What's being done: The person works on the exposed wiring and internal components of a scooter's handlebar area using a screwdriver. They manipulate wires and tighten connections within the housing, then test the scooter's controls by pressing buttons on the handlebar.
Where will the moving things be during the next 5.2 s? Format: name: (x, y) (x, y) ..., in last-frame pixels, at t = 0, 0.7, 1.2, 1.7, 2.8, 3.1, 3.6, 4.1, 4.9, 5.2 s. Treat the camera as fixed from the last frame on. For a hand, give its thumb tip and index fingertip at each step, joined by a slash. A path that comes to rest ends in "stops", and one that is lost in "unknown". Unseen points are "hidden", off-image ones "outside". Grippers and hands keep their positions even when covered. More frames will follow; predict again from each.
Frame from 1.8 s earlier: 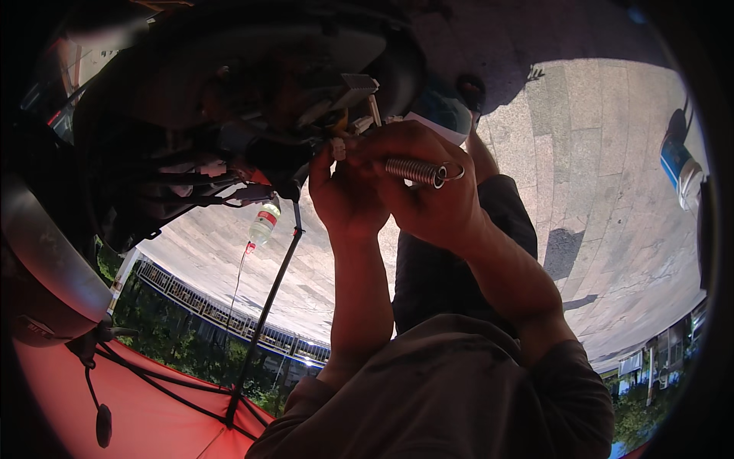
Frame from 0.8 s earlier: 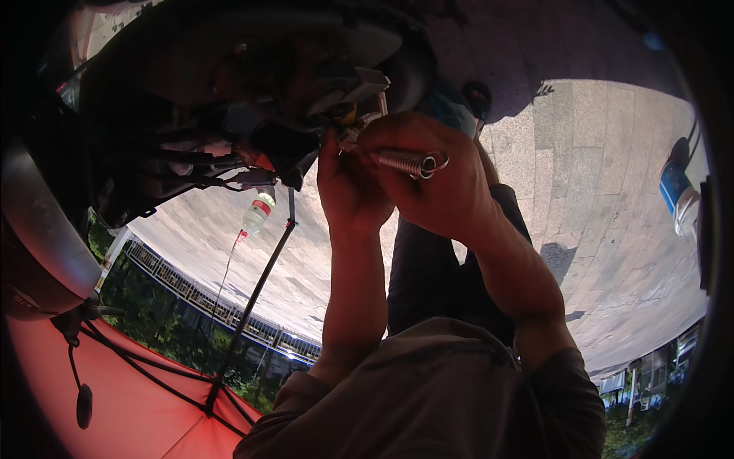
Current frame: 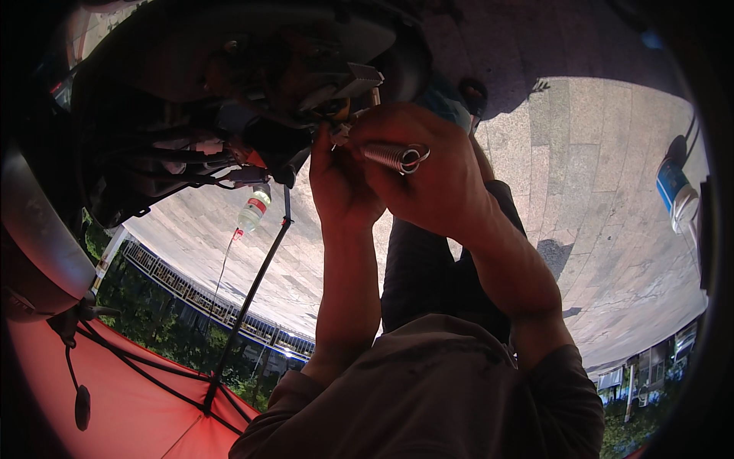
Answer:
metal coil spring tool: (390, 155) (399, 149) (394, 158) (397, 190) (408, 182) (404, 186) (418, 181) (414, 183) (425, 183) (430, 175)
white plastic wire connector: (341, 135) (341, 134) (345, 135) (351, 136) (363, 128) (357, 132) stops
left hand: (317, 127)/(343, 111) (326, 128)/(344, 109) (327, 130)/(348, 107) (329, 134)/(352, 110) (345, 137)/(363, 125) (339, 137)/(363, 124) (337, 131)/(357, 125) (341, 134)/(366, 119) (337, 135)/(355, 125) (336, 132)/(353, 120)
right hand: (372, 157)/(358, 137) (359, 151)/(366, 128) (368, 156)/(364, 137) (372, 172)/(370, 155) (378, 162)/(384, 149) (378, 157)/(379, 146) (385, 156)/(386, 141) (380, 156)/(384, 143) (383, 157)/(384, 145) (383, 156)/(390, 141)

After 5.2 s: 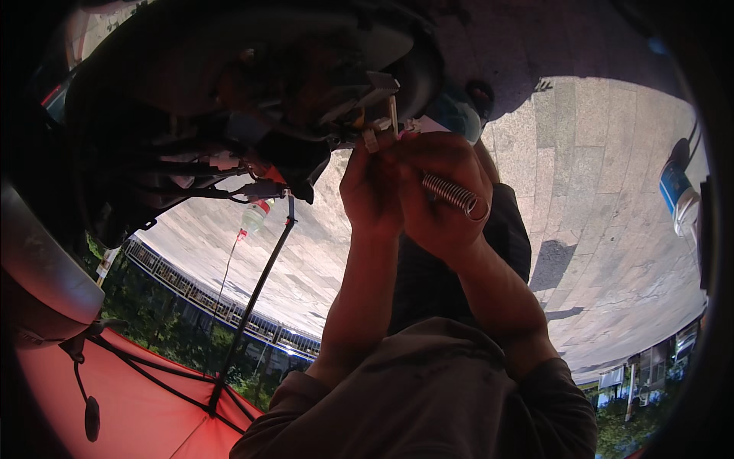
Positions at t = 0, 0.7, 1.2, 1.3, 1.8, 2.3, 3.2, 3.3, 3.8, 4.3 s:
metal coil spring tool: (451, 193) (452, 192) (456, 187) (456, 185) (440, 195) (433, 192) stops
white plastic wire connector: (370, 141) (370, 138) (375, 140) (376, 140) (367, 147) (361, 143) (360, 146) stops

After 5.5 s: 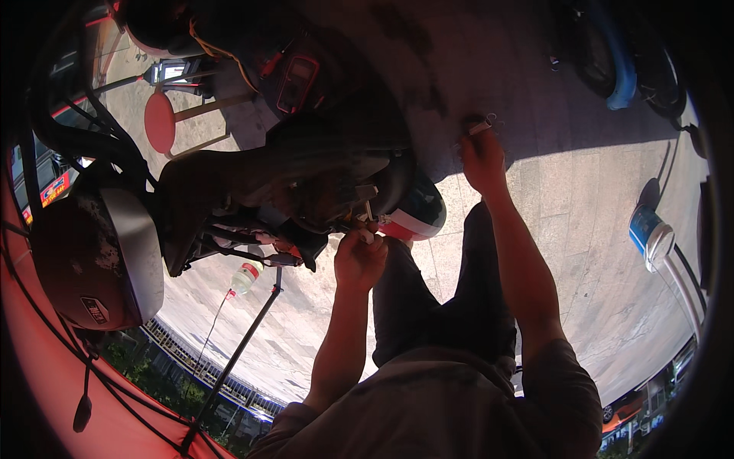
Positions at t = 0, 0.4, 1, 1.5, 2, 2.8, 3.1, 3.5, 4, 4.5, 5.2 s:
metal coil spring tool: (481, 126) (389, 79) (352, 84) (352, 84) (352, 84) hidden hidden hidden hidden hidden hidden
green-handled screwdriver: hidden hidden (269, 53) (255, 52) (255, 51) (378, 117) (404, 211) (392, 226) (389, 236) (409, 219) (380, 247)
white plastic wire connector: (366, 236) (368, 234) (371, 245) (376, 236) (379, 227) (371, 211) (374, 207) (362, 215) (364, 218) (377, 216) (363, 221)
left hand: (352, 235)/(360, 226) (352, 240)/(359, 230) (353, 251)/(366, 243) (358, 244)/(360, 231) (359, 240)/(352, 222) (357, 215)/(361, 209) (360, 209)/(365, 205) (349, 220)/(354, 213) (348, 222)/(352, 215) (370, 225)/(364, 210) (350, 236)/(355, 214)
right hand: (465, 141)/(465, 133) (409, 84)/(409, 83) (363, 70)/(361, 70) (268, 57)/(267, 56) (261, 60)/(260, 60) (400, 96)/(355, 71) (430, 182)/(405, 163) (395, 232)/(388, 210) (389, 238)/(386, 220) (413, 224)/(418, 198) (379, 249)/(373, 234)

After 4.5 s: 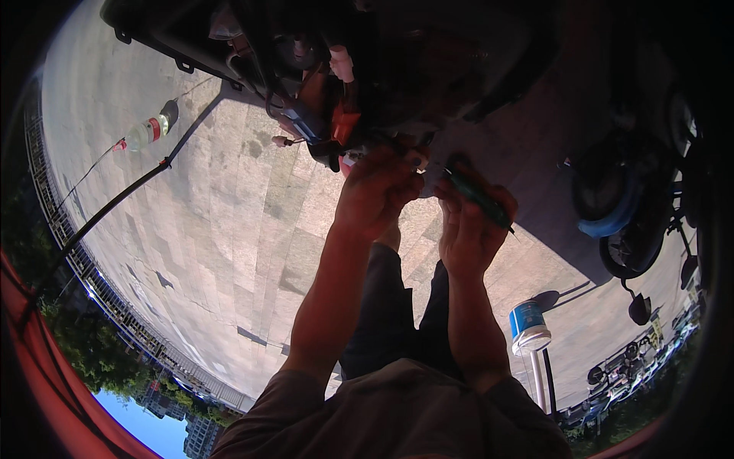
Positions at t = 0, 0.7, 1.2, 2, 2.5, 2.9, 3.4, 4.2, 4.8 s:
green-handled screwdriver: (478, 197) (463, 210) (452, 215) (449, 199) (442, 208) (432, 213) (434, 215) (448, 197) (465, 181)
white plastic wire connector: (417, 161) (406, 156) (397, 156) (398, 154) (398, 156) (396, 161) (399, 162) (398, 152) (406, 156)
left hand: (402, 164)/(406, 145) (377, 159)/(403, 141) (371, 157)/(404, 137) (375, 153)/(407, 137) (374, 149)/(403, 138) (373, 150)/(404, 145) (379, 153)/(405, 151) (379, 150)/(391, 142) (391, 159)/(389, 151)
right hand: (468, 203)/(488, 183) (433, 204)/(457, 187) (420, 203)/(445, 187) (422, 193)/(444, 171) (418, 199)/(436, 177) (411, 208)/(430, 186) (410, 212)/(431, 184) (407, 173)/(418, 161) (422, 165)/(432, 153)

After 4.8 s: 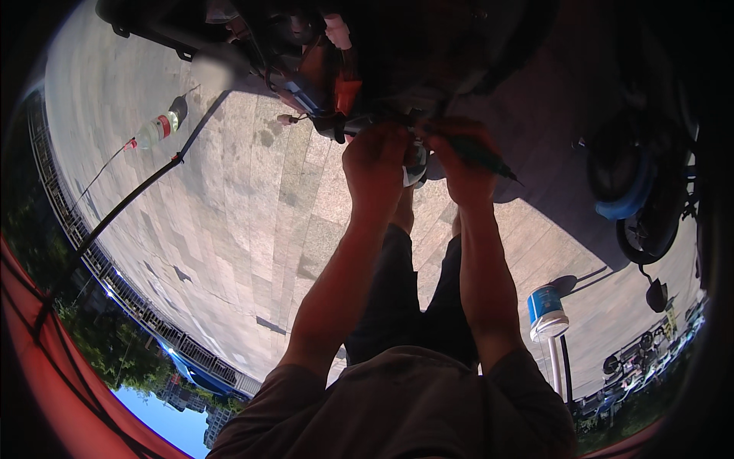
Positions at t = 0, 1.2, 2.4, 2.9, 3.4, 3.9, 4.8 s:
green-handled screwdriver: (477, 155) (481, 146) (482, 156) (478, 149) (477, 149) (480, 156) (427, 135)
white plastic wire connector: (415, 132) (431, 126) (429, 126) (437, 121) (435, 122) (437, 123) hidden
left hand: (400, 136)/(398, 128) (410, 126)/(410, 114) (360, 113)/(374, 111) (380, 116)/(395, 120) (413, 126)/(420, 125) (409, 128)/(415, 124) (375, 119)/(372, 113)
right hand: (433, 141)/(441, 128) (438, 138)/(447, 126) (452, 142)/(453, 130) (463, 139)/(453, 122) (435, 137)/(450, 124) (435, 143)/(452, 133) (403, 131)/(407, 115)

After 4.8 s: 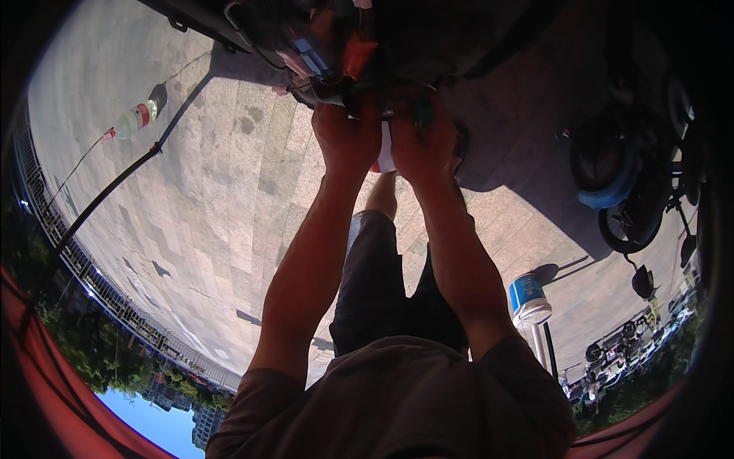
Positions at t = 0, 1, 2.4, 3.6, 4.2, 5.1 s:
green-handled screwdriver: (422, 111) (421, 104) (421, 99) (459, 161) (463, 137) (461, 112)
left hand: (368, 95)/(365, 89) (374, 99)/(377, 90) (382, 100)/(374, 97) (322, 139)/(317, 138) (353, 167)/(351, 157) (381, 84)/(355, 81)
right hand: (398, 106)/(402, 90) (395, 101)/(400, 89) (391, 97)/(397, 84) (441, 154)/(443, 146) (440, 131)/(447, 119) (427, 113)/(423, 103)

